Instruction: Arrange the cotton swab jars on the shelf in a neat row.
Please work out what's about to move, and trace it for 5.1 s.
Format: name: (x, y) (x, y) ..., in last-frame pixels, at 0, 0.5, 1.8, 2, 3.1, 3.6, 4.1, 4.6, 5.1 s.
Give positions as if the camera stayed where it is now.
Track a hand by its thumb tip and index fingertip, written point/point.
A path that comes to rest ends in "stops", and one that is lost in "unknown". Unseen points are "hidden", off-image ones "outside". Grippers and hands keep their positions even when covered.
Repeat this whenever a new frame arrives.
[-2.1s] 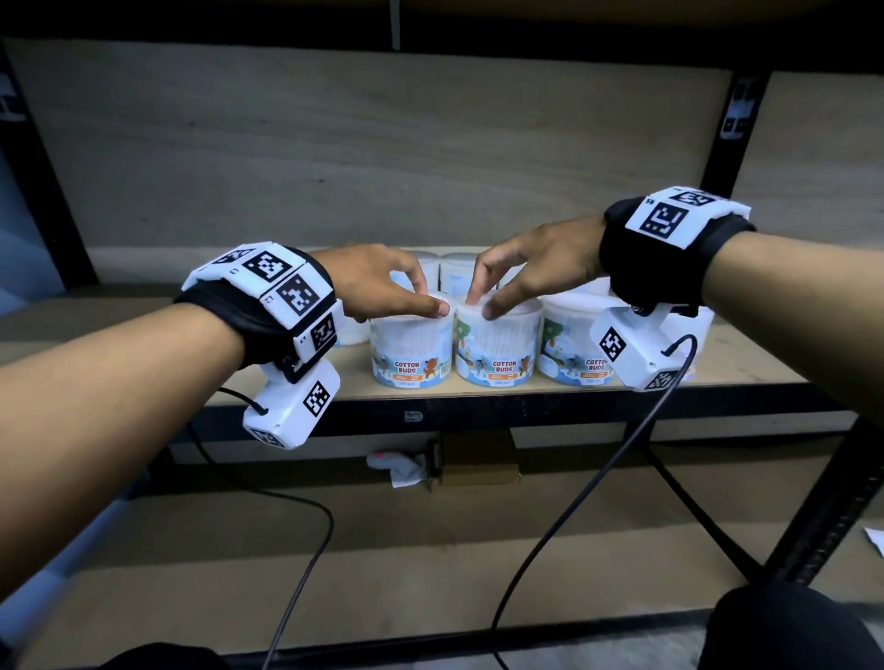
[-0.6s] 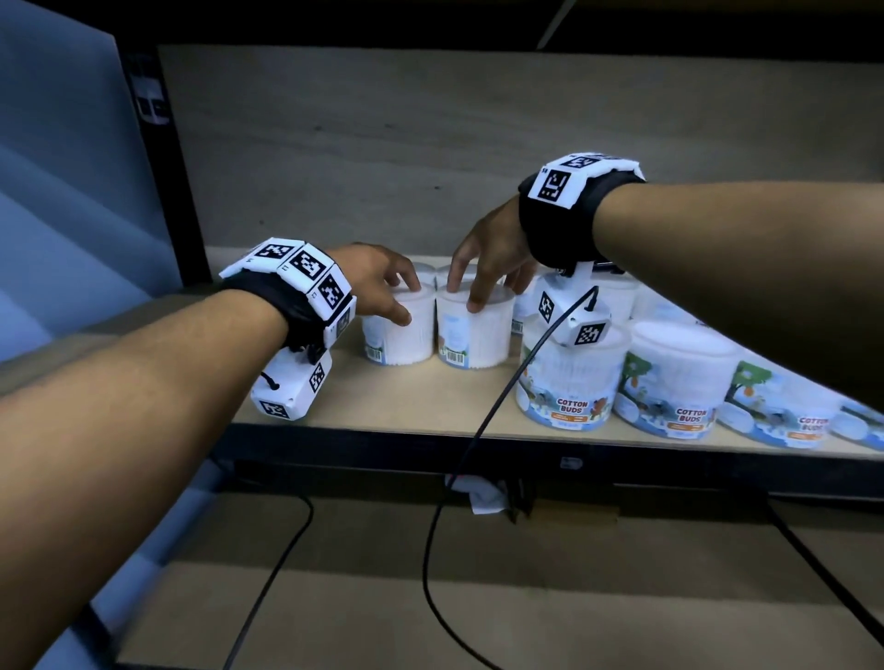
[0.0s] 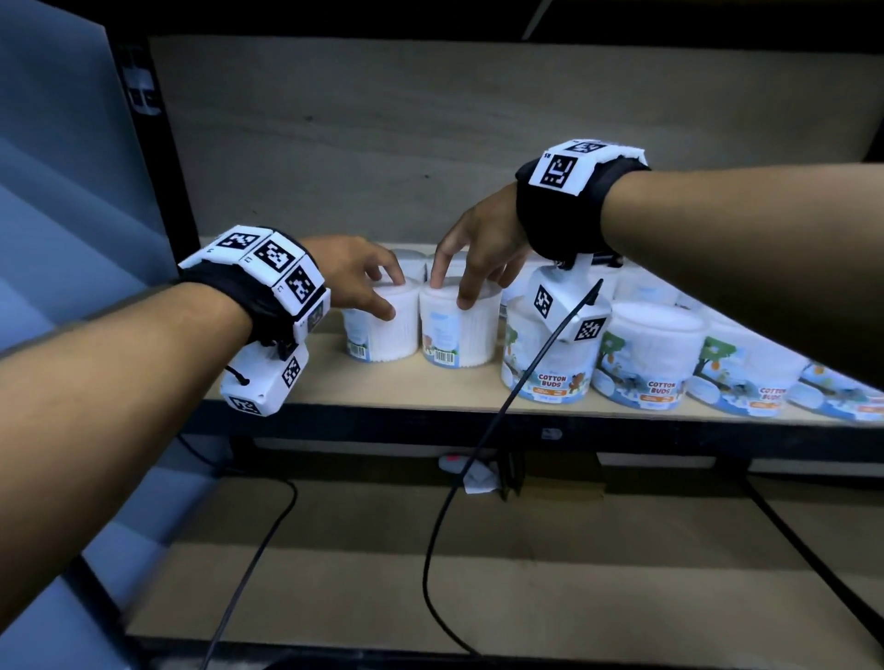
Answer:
cotton swab jar: (381, 321) (370, 339) (366, 348) (366, 347) (366, 350) (368, 349) (374, 361) stops
cotton swab jar: (460, 325) (456, 342) (457, 347) (459, 347) (459, 350) stops
left hand: (396, 311)/(401, 283) (385, 329)/(394, 295) (406, 311)/(393, 307) (407, 315)/(390, 308) (397, 316)/(403, 301) (403, 322)/(406, 303) (440, 284)/(417, 267) (643, 257)/(636, 232) (709, 238)/(707, 225)
right hand: (460, 308)/(436, 291) (459, 323)/(431, 302) (483, 331)/(432, 316) (455, 323)/(427, 307) (460, 330)/(436, 314) (458, 325)/(435, 309) (569, 297)/(545, 268) (794, 277)/(753, 252) (793, 267)/(767, 254)

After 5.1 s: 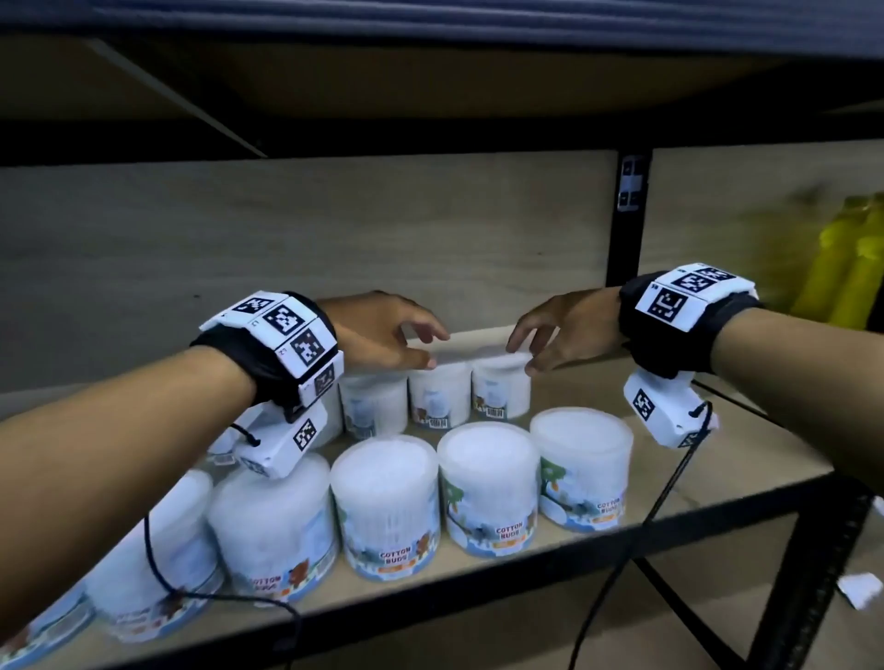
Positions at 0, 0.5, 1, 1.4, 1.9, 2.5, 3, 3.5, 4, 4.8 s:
cotton swab jar: (439, 394) (439, 393) (439, 393) (444, 394) (440, 395) (440, 394) (440, 395) (445, 402) (452, 407) (458, 413)
cotton swab jar: (500, 385) (501, 384) (502, 386) (504, 384) (501, 386) (502, 387) (501, 388) (508, 396) (519, 403) (531, 405)
left hand: (440, 361)/(449, 339) (444, 383)/(465, 355) (444, 384)/(467, 356) (465, 378)/(463, 356) (475, 367)/(447, 349) (464, 379)/(458, 358) (474, 372)/(444, 361) (480, 377)/(444, 365) (485, 396)/(451, 386) (489, 402)/(461, 399)
right hand: (526, 374)/(513, 356) (494, 360)/(490, 333) (489, 377)/(486, 346) (516, 373)/(477, 351) (494, 374)/(468, 342) (491, 371)/(481, 347) (506, 379)/(472, 355) (508, 383)/(477, 365) (523, 392)/(490, 380) (539, 405)/(500, 392)

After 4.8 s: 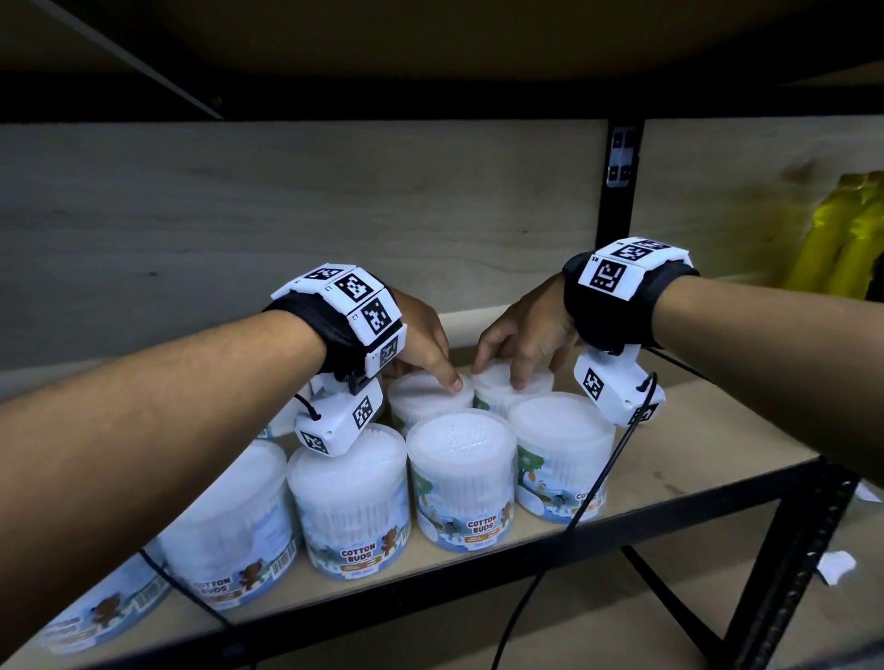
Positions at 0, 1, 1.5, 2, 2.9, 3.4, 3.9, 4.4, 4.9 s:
cotton swab jar: (430, 399) (370, 409) stops
cotton swab jar: (282, 420) (282, 420) (273, 397) (281, 399) (274, 400) (276, 399) (273, 404) (264, 409) (254, 416)
left hand: (465, 388)/(437, 384) (282, 372)/(305, 326) (277, 384)/(303, 343) (291, 383)/(304, 349) (304, 376)/(291, 339) (294, 375)/(289, 351) (302, 377)/(276, 363) (297, 392)/(262, 381) (289, 409)/(262, 402)
right hand: (519, 390)/(479, 377) (343, 343)/(362, 315) (314, 379)/(334, 349) (333, 374)/(324, 347) (319, 379)/(306, 359) (327, 378)/(316, 353) (333, 382)/(313, 357) (326, 401)/(311, 375) (325, 421)/(307, 390)

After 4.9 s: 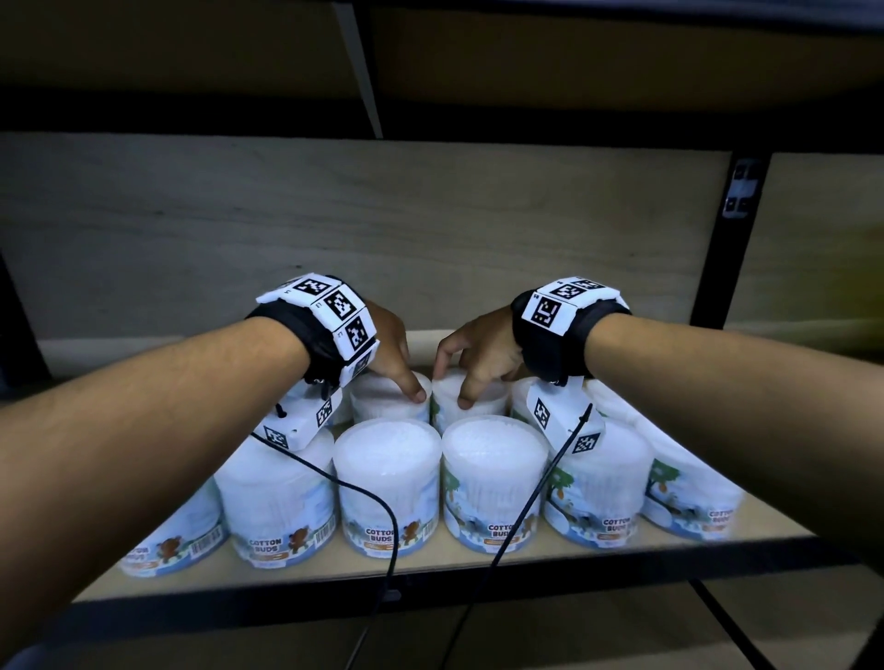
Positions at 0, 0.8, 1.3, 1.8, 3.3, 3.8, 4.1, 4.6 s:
cotton swab jar: (391, 398) (386, 404) (374, 405) stops
left hand: (428, 395)/(398, 386) (409, 388)/(399, 384) (293, 373)/(297, 352) (246, 378)/(271, 343) (260, 376)/(255, 348) (264, 376)/(280, 348) (282, 373)/(258, 356) (287, 368)/(253, 356)
right hand: (459, 409)/(438, 381) (441, 391)/(431, 368) (338, 375)/(346, 350) (295, 363)/(315, 334) (318, 375)/(297, 363) (299, 375)/(299, 354) (304, 375)/(300, 352) (307, 376)/(301, 355)

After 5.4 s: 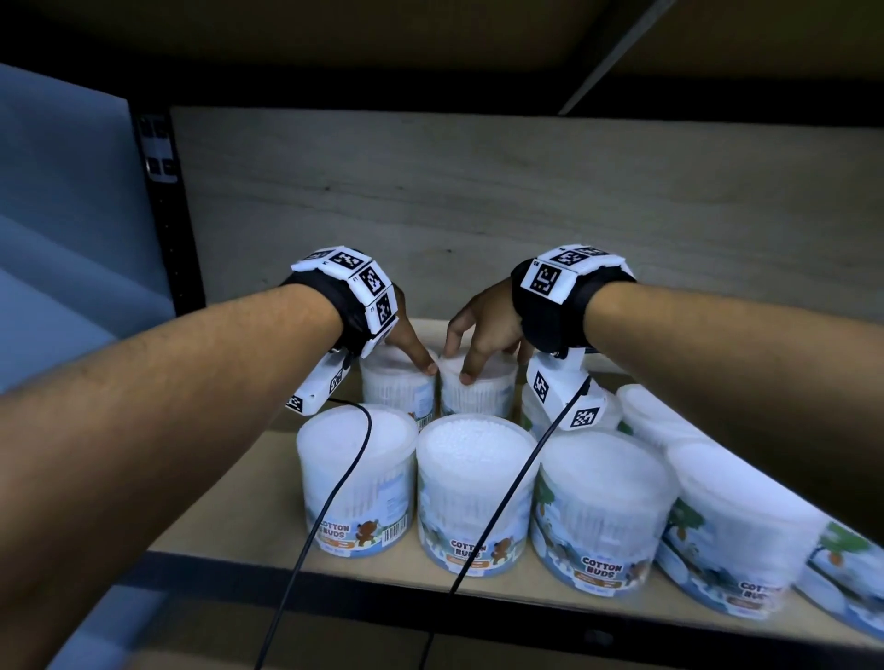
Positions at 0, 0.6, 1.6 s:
cotton swab jar: (399, 384) (390, 391) (382, 394)
left hand: (436, 370)/(387, 346) (435, 388)/(371, 365) (414, 370)/(373, 341)

